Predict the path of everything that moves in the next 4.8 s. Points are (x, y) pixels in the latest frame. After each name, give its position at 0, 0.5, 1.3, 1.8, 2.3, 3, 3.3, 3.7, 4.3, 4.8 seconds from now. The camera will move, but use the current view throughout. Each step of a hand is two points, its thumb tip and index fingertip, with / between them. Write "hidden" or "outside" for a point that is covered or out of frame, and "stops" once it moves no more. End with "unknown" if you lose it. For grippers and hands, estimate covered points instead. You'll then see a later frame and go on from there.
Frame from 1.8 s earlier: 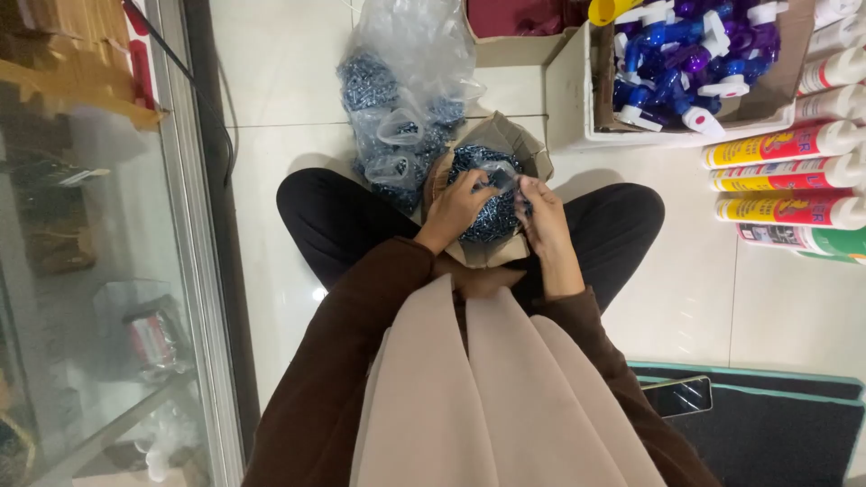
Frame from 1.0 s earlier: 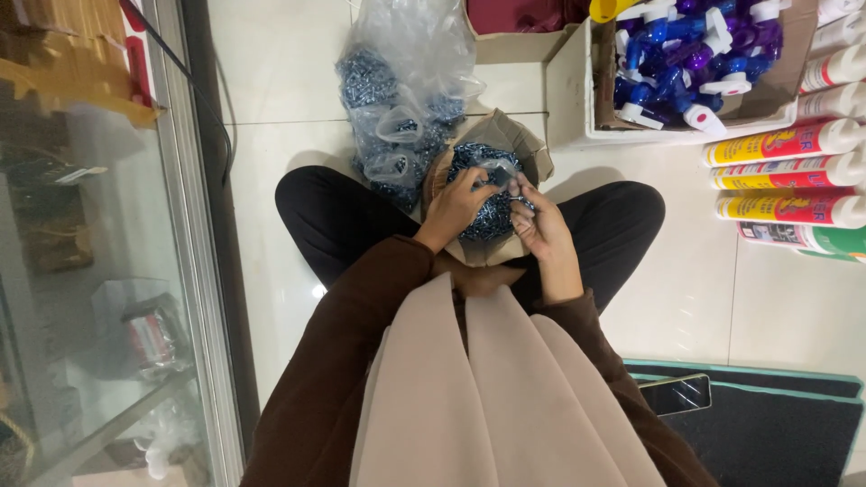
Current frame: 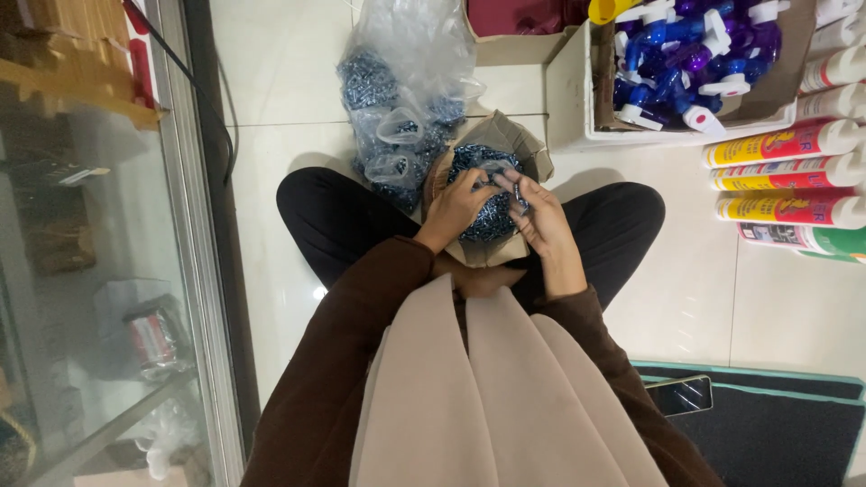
right hand: (522, 180)/(507, 173) (524, 170)/(508, 162) (523, 182)/(516, 165) (509, 174)/(515, 171) (532, 192)/(521, 186) (532, 179)/(523, 171) (527, 178)/(511, 180) (525, 180)/(514, 168) (517, 179)/(512, 161) (541, 178)/(527, 172)

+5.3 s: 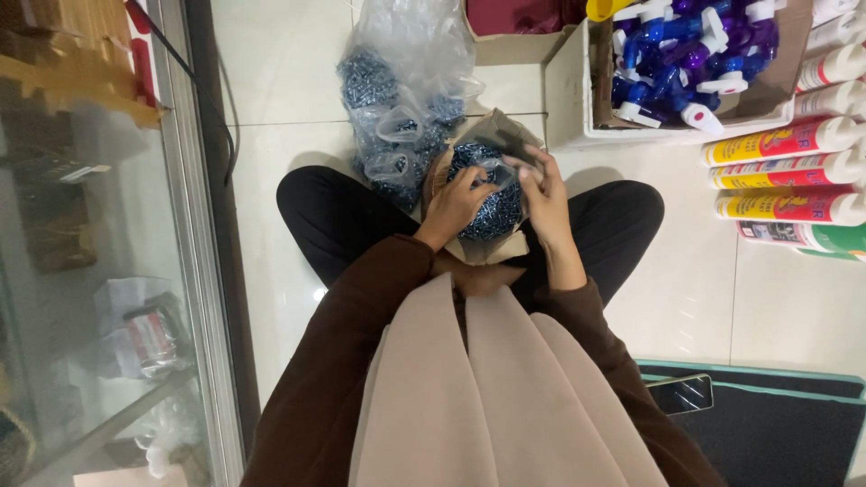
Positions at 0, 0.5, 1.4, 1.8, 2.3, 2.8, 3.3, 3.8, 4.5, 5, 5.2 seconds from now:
handful of blue screws: hidden hidden hidden hidden hidden hidden hidden hidden (508, 209) (526, 186) (523, 177)
right hand: (525, 169)/(528, 148) (535, 196)/(538, 167) (507, 166)/(511, 132) (511, 166)/(514, 132) (529, 182)/(511, 183) (476, 223)/(482, 200) (485, 220)/(489, 206) (477, 215)/(481, 220) (511, 200)/(502, 196) (518, 177)/(517, 170) (508, 176)/(508, 165)

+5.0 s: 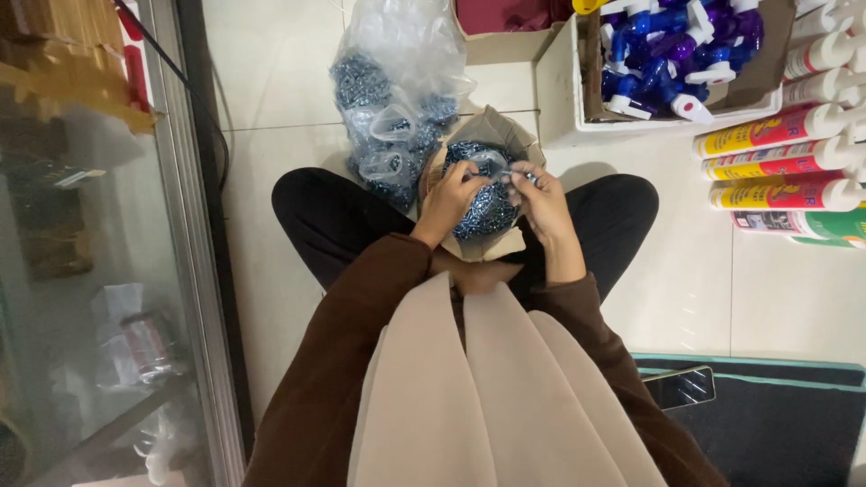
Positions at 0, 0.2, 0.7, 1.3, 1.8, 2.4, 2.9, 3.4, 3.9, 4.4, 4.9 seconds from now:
handful of blue screws: (521, 183) (518, 174) (513, 186) (519, 174) (515, 176) (516, 190) (516, 201) (499, 183) hidden hidden hidden
right hand: (514, 175)/(512, 167) (503, 173)/(502, 163) (515, 175)/(504, 162) (500, 165)/(501, 161) (494, 170)/(495, 149) (511, 167)/(509, 167) (515, 191)/(509, 178) (500, 171)/(489, 169) (501, 168)/(500, 171) (490, 170)/(481, 158) (516, 168)/(513, 163)

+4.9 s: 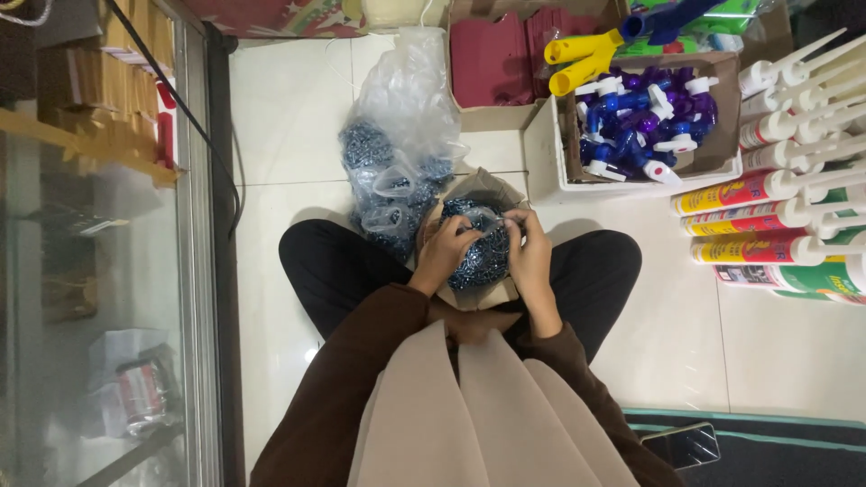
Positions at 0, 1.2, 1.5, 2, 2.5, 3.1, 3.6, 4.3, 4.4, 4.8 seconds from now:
handful of blue screws: hidden hidden hidden (485, 264) (491, 263) (505, 241) (510, 238) (502, 239) (502, 252) (510, 227)
right hand: (511, 220)/(508, 215) (450, 276)/(452, 261) (446, 276)/(456, 263) (479, 267)/(475, 261) (488, 241)/(478, 245) (501, 228)/(494, 228) (504, 222)/(499, 227) (496, 222)/(494, 218) (498, 228)/(495, 230) (487, 221)/(494, 210)

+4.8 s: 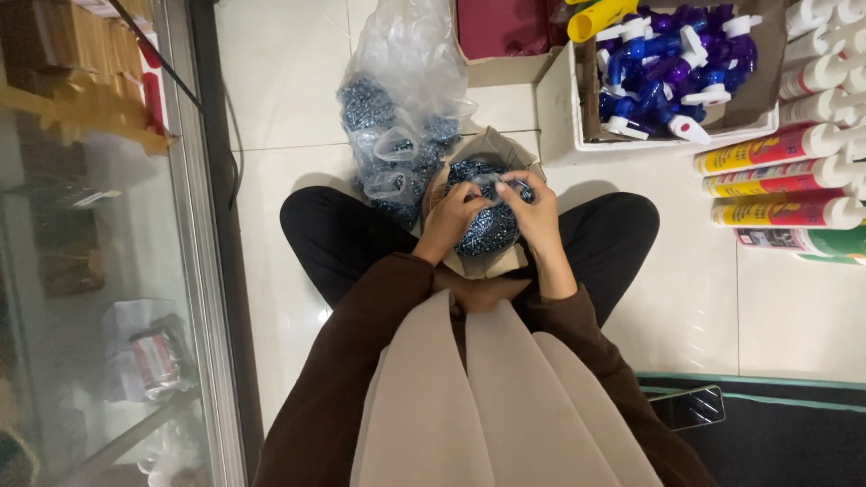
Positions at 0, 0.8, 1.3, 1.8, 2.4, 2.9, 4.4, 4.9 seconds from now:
handful of blue screws: (520, 191) (515, 200) (506, 205) (519, 208) (520, 211) (517, 201) (520, 211) (513, 207)
right hand: (496, 185)/(503, 173) (522, 174)/(500, 171) (501, 194)/(488, 177) (526, 177)/(513, 193) (518, 201)/(509, 184) (494, 191)/(495, 167) (530, 187)/(511, 191) (515, 194)/(508, 173)

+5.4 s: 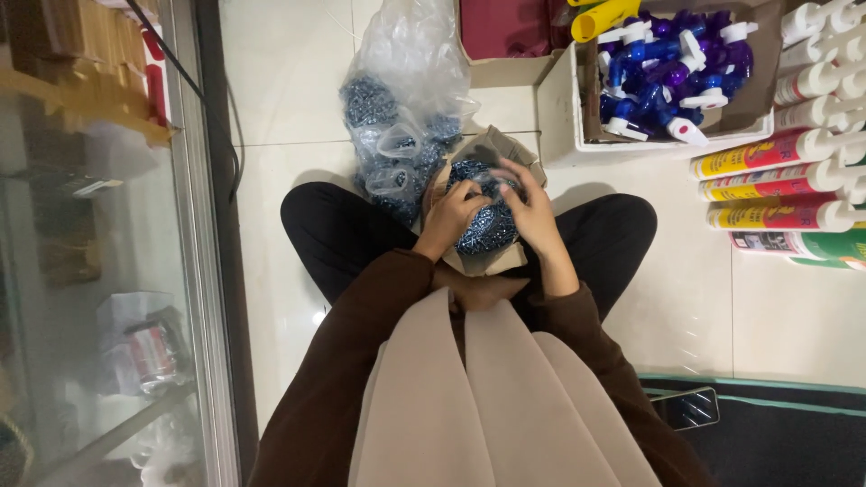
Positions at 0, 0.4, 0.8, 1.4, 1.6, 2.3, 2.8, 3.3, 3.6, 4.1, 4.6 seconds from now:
handful of blue screws: hidden hidden hidden hidden hidden (498, 230) (501, 226) (509, 204) (506, 201) (510, 199) (510, 190)
right hand: (501, 187)/(499, 157) (529, 193)/(539, 160) (498, 181)/(497, 147) (470, 251)/(479, 233) (465, 250)/(477, 234) (487, 233)/(488, 226) (505, 213)/(492, 211) (510, 182)/(499, 188) (505, 176)/(495, 181) (510, 180)/(498, 181) (494, 186)/(492, 176)

